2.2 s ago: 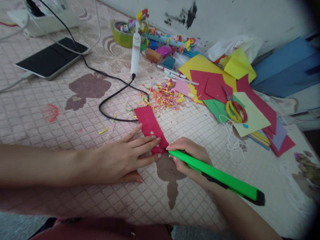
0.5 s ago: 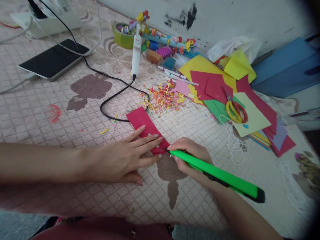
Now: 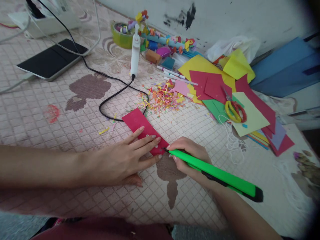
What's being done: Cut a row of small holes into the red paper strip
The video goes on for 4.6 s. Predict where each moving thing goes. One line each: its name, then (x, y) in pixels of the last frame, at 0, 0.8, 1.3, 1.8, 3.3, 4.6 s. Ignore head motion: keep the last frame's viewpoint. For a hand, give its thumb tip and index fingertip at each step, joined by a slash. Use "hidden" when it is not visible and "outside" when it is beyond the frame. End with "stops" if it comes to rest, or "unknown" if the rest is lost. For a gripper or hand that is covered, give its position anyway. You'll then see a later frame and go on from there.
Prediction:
red paper strip: (146, 132) (143, 134) (140, 137) (136, 142) (139, 161) (140, 163)
left hand: (143, 183)/(160, 160) (143, 183)/(162, 159) (140, 181)/(162, 159) (144, 186)/(163, 159) (146, 170)/(162, 159) (148, 170)/(163, 160)

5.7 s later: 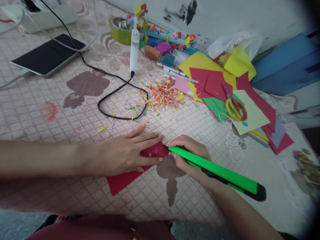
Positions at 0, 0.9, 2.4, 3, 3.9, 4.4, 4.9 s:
red paper strip: (136, 168) (136, 171) (139, 175) (146, 178) (153, 180) (156, 179) (161, 180)
left hand: (146, 166)/(159, 161) (146, 167)/(163, 160) (144, 169)/(160, 160) (146, 177)/(164, 160) (147, 170)/(162, 161) (147, 171)/(162, 161) (147, 174)/(161, 162)

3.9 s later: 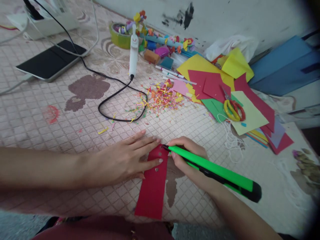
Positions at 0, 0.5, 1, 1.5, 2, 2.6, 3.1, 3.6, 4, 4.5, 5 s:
red paper strip: (153, 181) (155, 181) (161, 181) (162, 180) (164, 180) (168, 179) (168, 178) (168, 178) (173, 176) stops
left hand: (146, 171)/(161, 162) (147, 172)/(162, 162) (146, 175)/(160, 163) (148, 178)/(159, 163) (149, 179)/(161, 173) (149, 199)/(165, 179) (143, 173)/(161, 162) (149, 161)/(155, 149) (149, 176)/(154, 157) (158, 153)/(159, 146) (157, 156)/(157, 149)

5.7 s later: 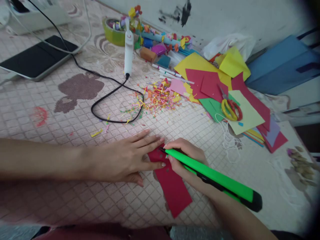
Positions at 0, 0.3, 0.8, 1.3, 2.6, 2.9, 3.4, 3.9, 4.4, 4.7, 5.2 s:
red paper strip: (170, 179) (170, 179) (170, 179) (170, 180) (174, 176) (175, 174) (176, 170) stops
left hand: (145, 181)/(166, 165) (146, 182)/(166, 164) (145, 179)/(167, 164) (143, 177)/(165, 165) (142, 177)/(166, 164) (143, 179)/(166, 164) (146, 185)/(165, 163) (140, 177)/(163, 165) (142, 183)/(162, 164) (142, 182)/(163, 164) (145, 181)/(163, 163)

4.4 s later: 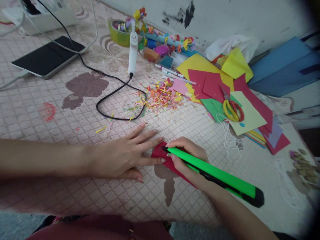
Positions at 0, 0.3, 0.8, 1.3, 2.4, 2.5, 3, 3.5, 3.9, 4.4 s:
red paper strip: (178, 166) (177, 165) (177, 166) (178, 165) (178, 166) (177, 165) (178, 162) (178, 159) (178, 158) (178, 154)

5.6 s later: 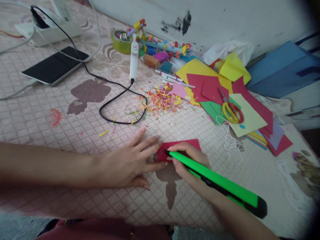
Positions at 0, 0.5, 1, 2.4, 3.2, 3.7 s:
red paper strip: (178, 151) (179, 151) (179, 150) (177, 145) (178, 144) (175, 140)
left hand: (150, 185)/(169, 164) (150, 187)/(167, 163) (145, 185)/(165, 165) (152, 184)/(168, 163) (146, 179)/(166, 166) (153, 184)/(168, 162)

